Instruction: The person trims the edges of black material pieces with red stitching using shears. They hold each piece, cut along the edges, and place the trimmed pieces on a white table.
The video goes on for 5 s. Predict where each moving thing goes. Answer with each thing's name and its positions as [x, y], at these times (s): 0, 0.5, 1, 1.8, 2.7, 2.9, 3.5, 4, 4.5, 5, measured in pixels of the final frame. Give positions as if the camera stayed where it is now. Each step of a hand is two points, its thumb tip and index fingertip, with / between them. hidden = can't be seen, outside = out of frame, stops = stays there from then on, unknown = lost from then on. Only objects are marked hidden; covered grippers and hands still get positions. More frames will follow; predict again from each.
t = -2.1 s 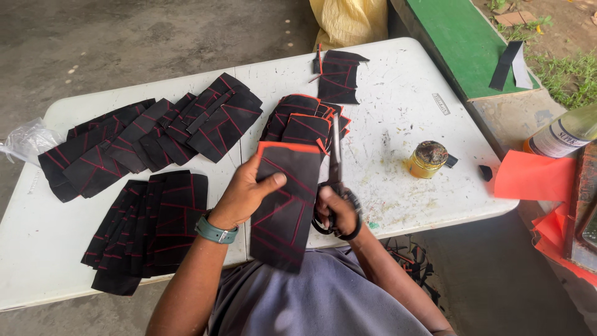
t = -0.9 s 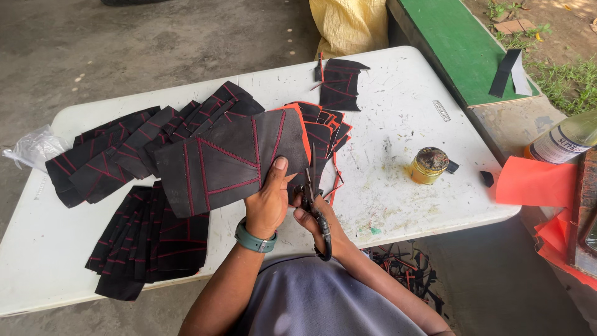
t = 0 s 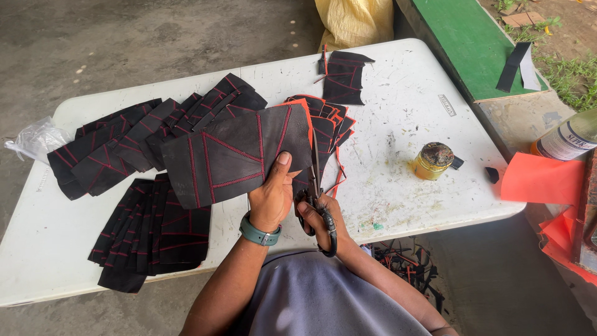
large black-handled shears: [315, 189] [317, 185] [325, 185] [326, 186] [347, 175] [336, 186] [314, 197] stops
black piece with red stitching: [239, 154] [242, 153] [253, 162] [257, 161] [280, 150] [266, 132] [249, 117] stops
left hand: [285, 159]/[282, 146] [289, 158]/[286, 147] [296, 170]/[293, 157] [299, 170]/[296, 158] [295, 178]/[295, 157] [279, 162]/[278, 149] [270, 146]/[268, 143] stops
right hand: [299, 203]/[303, 216] [302, 202]/[305, 211] [308, 195]/[311, 194] [309, 191]/[308, 204] [316, 196]/[314, 191] [325, 203]/[319, 205] [304, 216]/[309, 212] [304, 214]/[310, 211] [304, 211]/[309, 217] [303, 212]/[310, 222]

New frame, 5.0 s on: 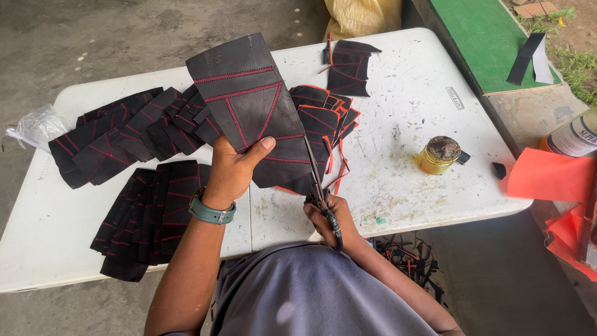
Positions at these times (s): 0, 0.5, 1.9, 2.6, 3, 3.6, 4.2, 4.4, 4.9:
large black-handled shears: [317, 189] [325, 197] [332, 201] [331, 201] [329, 198] [332, 201] [334, 202] [334, 202] [337, 193]
black piece with red stitching: [252, 112] [268, 131] [282, 157] [283, 159] [283, 160] [293, 176] [296, 182] [297, 185] [304, 194]
left hand: [272, 141]/[269, 137] [285, 160]/[282, 152] [286, 160]/[286, 142] [288, 163]/[288, 147] [287, 163]/[288, 146] [283, 155]/[279, 136] [288, 161]/[285, 141] [289, 160]/[287, 138] [300, 170]/[300, 150]
right hand: [306, 205]/[312, 216] [311, 208]/[315, 208] [308, 208]/[314, 205] [321, 197]/[318, 211] [311, 203]/[318, 216] [309, 208]/[311, 207] [306, 210]/[311, 211] [306, 208]/[310, 207] [307, 209]/[311, 197]

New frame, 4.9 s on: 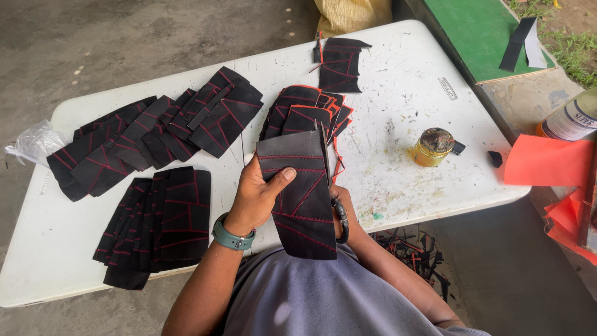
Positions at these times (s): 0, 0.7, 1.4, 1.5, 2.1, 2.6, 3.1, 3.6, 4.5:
large black-handled shears: [333, 191] [338, 183] [349, 182] [367, 177] [333, 157] [336, 182] [387, 194] [392, 186] [339, 153]
black piece with red stitching: [299, 194] [306, 200] [293, 209] [273, 189] [217, 205] [213, 197] [185, 208] [181, 217] [181, 217]
black piece with red stitching: [306, 121] [306, 121] [306, 121] [306, 121] [306, 121] [306, 121] [306, 121] [306, 184] [201, 144]
left hand: [292, 170]/[292, 150] [299, 178]/[299, 159] [257, 202]/[260, 178] [231, 198]/[229, 176] [299, 240]/[305, 227] [239, 214]/[221, 190] [227, 210]/[201, 183] [299, 191]/[296, 172] [274, 163]/[272, 141]
right hand: [304, 209]/[307, 196] [313, 202]/[311, 189] [338, 209]/[339, 206] [348, 193]/[349, 198] [325, 162]/[338, 162] [343, 192]/[350, 180] [390, 202]/[396, 195] [373, 198]/[383, 196] [324, 169]/[315, 175]

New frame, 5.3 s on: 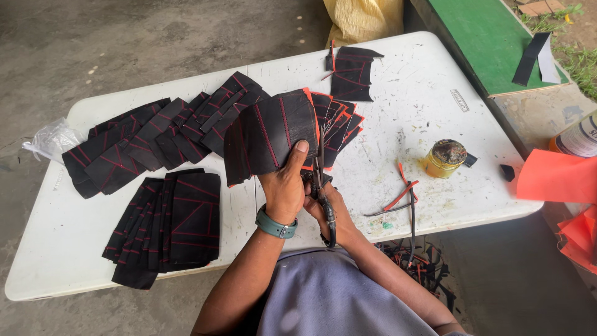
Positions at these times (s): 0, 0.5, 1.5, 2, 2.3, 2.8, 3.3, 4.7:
large black-handled shears: [318, 182] [319, 183] [330, 180] [333, 180] [339, 181] [333, 190] [327, 191] [325, 196]
black piece with red stitching: [272, 136] [272, 137] [276, 149] [278, 157] [279, 154] [251, 104] [241, 117] [250, 123]
left hand: [302, 145]/[293, 134] [301, 146]/[290, 131] [298, 162]/[285, 140] [300, 171]/[292, 151] [303, 170]/[296, 153] [268, 146]/[260, 118] [273, 146]/[266, 125] [278, 154]/[273, 127]
right hand: [304, 199]/[310, 195] [306, 195]/[310, 203] [314, 187]/[316, 191] [315, 182]/[317, 187] [322, 187]/[320, 194] [319, 210]/[320, 205] [311, 209]/[317, 204] [315, 209]/[320, 214]

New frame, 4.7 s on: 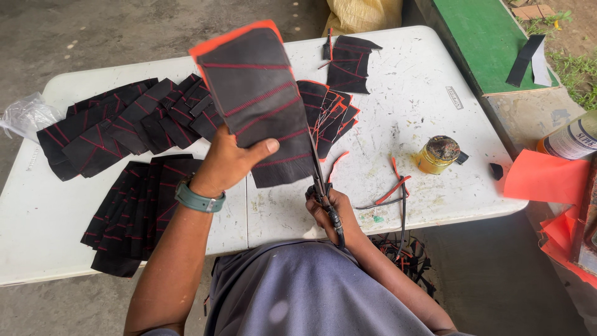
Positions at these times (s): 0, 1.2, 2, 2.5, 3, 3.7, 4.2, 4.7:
large black-handled shears: [321, 189] [324, 192] [325, 190] [329, 193] [328, 193] [330, 192] [331, 194] [334, 188]
black piece with red stitching: [257, 105] [267, 128] [277, 138] [282, 154] [284, 159] [291, 176] [291, 176] [299, 189]
left hand: [277, 143]/[273, 114] [284, 163]/[283, 134] [288, 170]/[290, 141] [286, 159]/[289, 142] [287, 163]/[290, 147] [293, 177]/[297, 160] [283, 156]/[280, 130] [291, 164]/[287, 144]
right hand: [309, 202]/[315, 207] [308, 202]/[312, 206] [307, 201]/[308, 210] [314, 198]/[309, 203] [319, 200]/[313, 206] [318, 194]/[312, 195] [308, 206]/[311, 205] [306, 207]/[308, 191]

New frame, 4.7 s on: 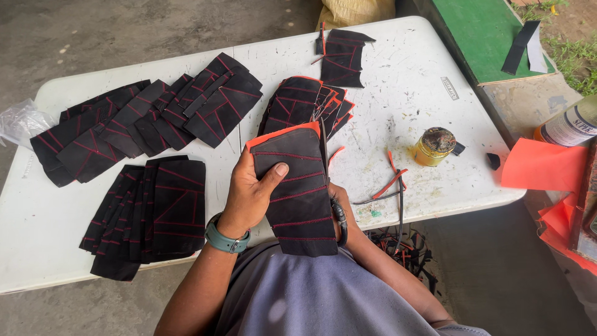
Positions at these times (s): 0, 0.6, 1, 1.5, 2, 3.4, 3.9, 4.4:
large black-handled shears: [330, 187] [334, 186] [358, 156] [360, 147] [314, 173] [319, 175] [323, 176] [328, 178]
black piece with red stitching: [294, 189] [290, 194] [288, 212] [266, 151] [249, 135] [250, 139] [260, 147] [265, 163]
left hand: [285, 165]/[281, 145] [287, 163]/[285, 136] [285, 182]/[298, 143] [299, 164]/[299, 142] [287, 144]/[291, 129] [290, 145]/[294, 141] [293, 157]/[292, 144] [299, 173]/[299, 162]
right hand: [302, 207]/[305, 191] [319, 196]/[318, 201] [333, 182]/[325, 169] [325, 157]/[320, 146] [299, 190]/[302, 185] [304, 183]/[304, 193] [308, 187]/[308, 199] [311, 186]/[308, 193]

